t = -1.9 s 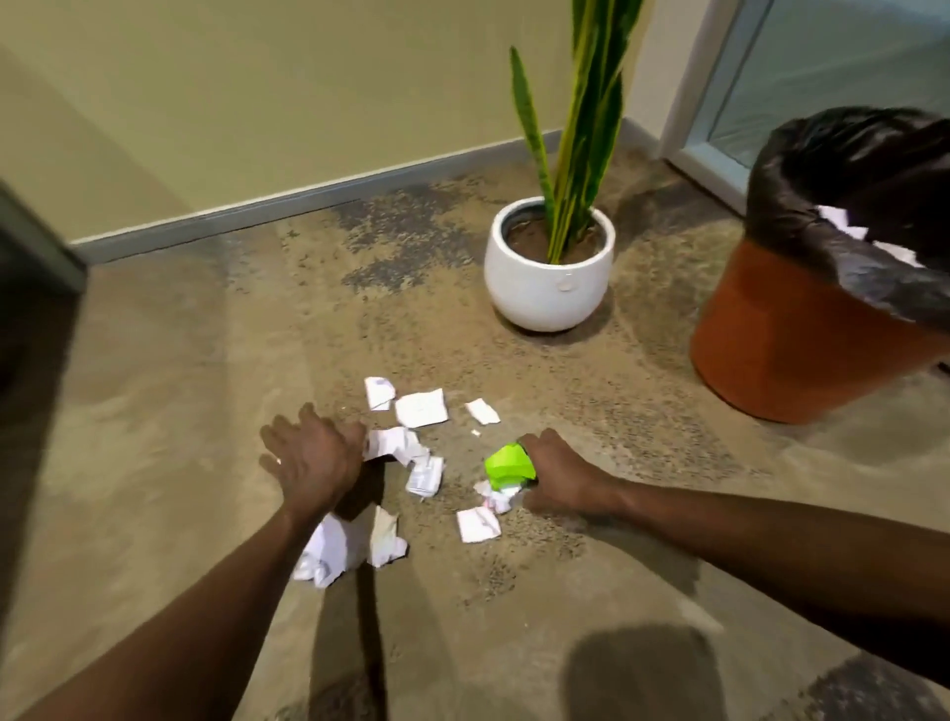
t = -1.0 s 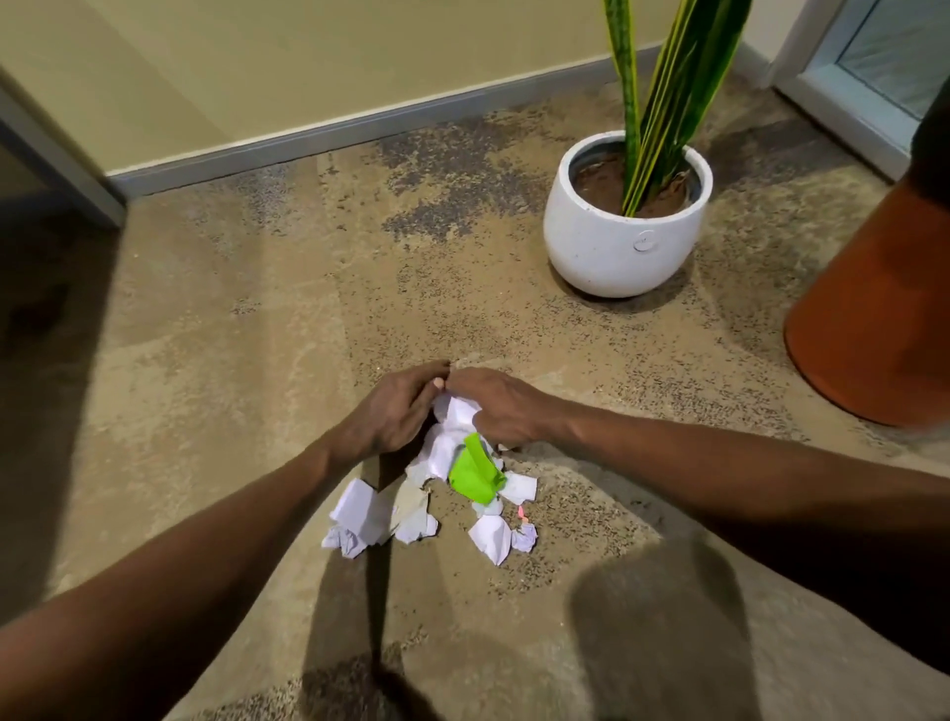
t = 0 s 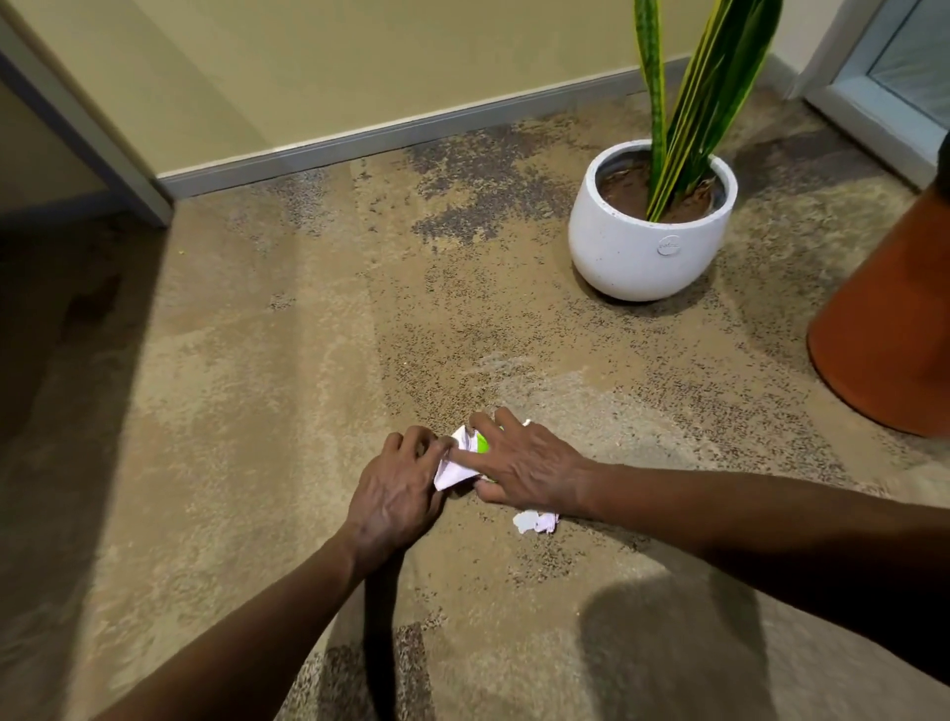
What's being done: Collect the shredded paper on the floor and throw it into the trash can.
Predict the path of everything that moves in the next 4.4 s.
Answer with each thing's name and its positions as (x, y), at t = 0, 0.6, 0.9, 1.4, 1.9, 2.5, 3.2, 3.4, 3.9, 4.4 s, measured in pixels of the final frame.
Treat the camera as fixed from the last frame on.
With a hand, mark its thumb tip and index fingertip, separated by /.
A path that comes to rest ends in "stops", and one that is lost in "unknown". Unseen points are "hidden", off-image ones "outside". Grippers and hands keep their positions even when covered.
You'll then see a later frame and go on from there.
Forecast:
bunch of white and green paper scraps: (472, 452) (529, 413) (587, 333) outside outside hidden hidden hidden hidden hidden
bunch of white paper scraps: (442, 468) (442, 414) (497, 310) outside outside hidden hidden hidden hidden hidden
small cluster of white paper scraps: (534, 522) (534, 522) (534, 522) (534, 522) (534, 522) (534, 522) (528, 512) (528, 526) (631, 404) (690, 414)
crumpled white paper scrap: (378, 520) (378, 520) (378, 520) (378, 520) (378, 520) (378, 520) (376, 509) (420, 461) (528, 481) (577, 447)
left hand: (449, 482)/(445, 442) (439, 416)/(433, 431) (489, 304)/(495, 325) (948, 41)/(943, 102) outside (541, 363)/(529, 376) (374, 524)/(375, 519) (425, 468)/(419, 461) (548, 489)/(541, 483) (587, 437)/(585, 440)
right hand: (477, 481)/(454, 444) (521, 432)/(505, 409) (565, 355)/(554, 333) outside outside (615, 411)/(604, 392) (511, 528)/(512, 496) (524, 497)/(540, 525) (632, 408)/(634, 400) (689, 425)/(699, 417)

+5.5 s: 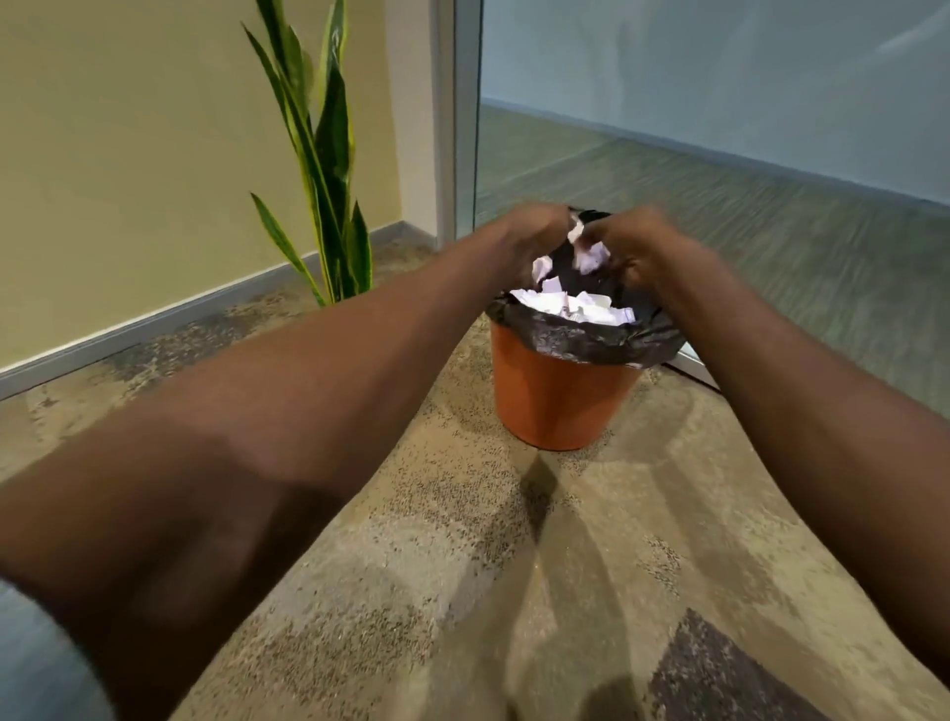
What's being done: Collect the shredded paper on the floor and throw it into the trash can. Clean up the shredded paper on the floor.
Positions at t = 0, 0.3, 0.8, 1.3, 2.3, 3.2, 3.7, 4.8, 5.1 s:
snake plant in white pot: (338, 275) (338, 275) (338, 275) (338, 275) (338, 275) (338, 275) (338, 275) (270, 241) outside
left hand: (565, 238)/(580, 248) (499, 225)/(512, 251) (305, 410)/(306, 371) (312, 391)/(312, 360) (348, 385)/(351, 339) (396, 329)/(415, 291) (310, 401)/(316, 359) (267, 307)/(280, 294) outside
right hand: (582, 249)/(578, 252) (564, 235)/(577, 252) (375, 373)/(375, 364) (397, 442)/(398, 456) (400, 365)/(400, 388) (463, 269)/(451, 271) (376, 397)/(359, 374) (329, 290)/(311, 289) outside

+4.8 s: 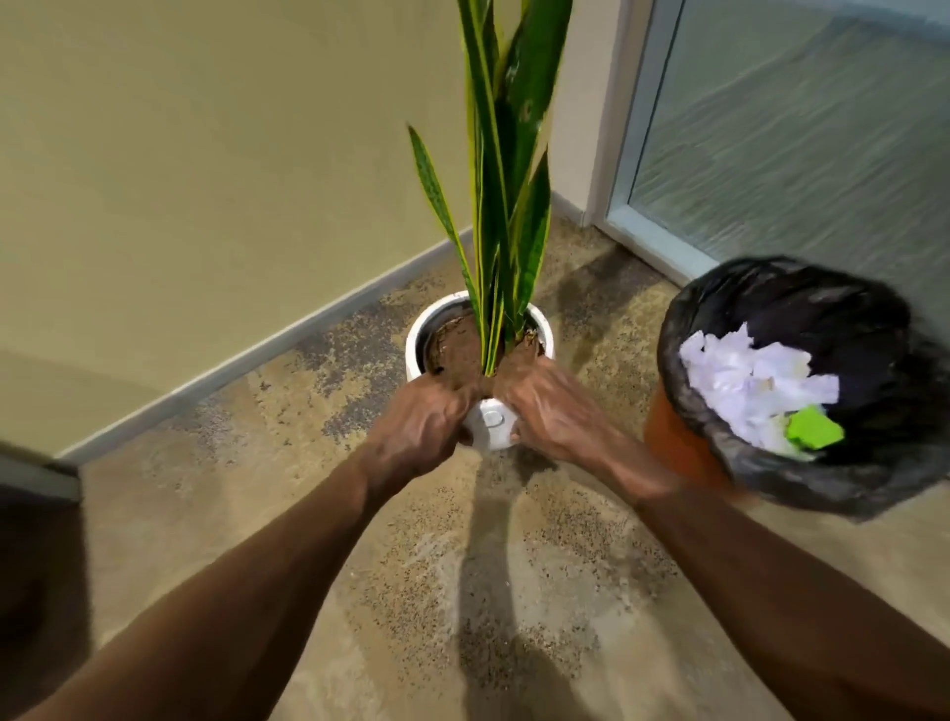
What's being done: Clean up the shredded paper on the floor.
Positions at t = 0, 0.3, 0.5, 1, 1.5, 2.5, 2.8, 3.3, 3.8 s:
snake plant in white pot: (481, 361) (446, 96) hidden hidden hidden outside (558, 74) (547, 194) (545, 195)
left hand: (471, 411)/(479, 392) (407, 245)/(425, 182) unknown
right hand: (525, 396)/(519, 415) (550, 223)/(527, 211) unknown

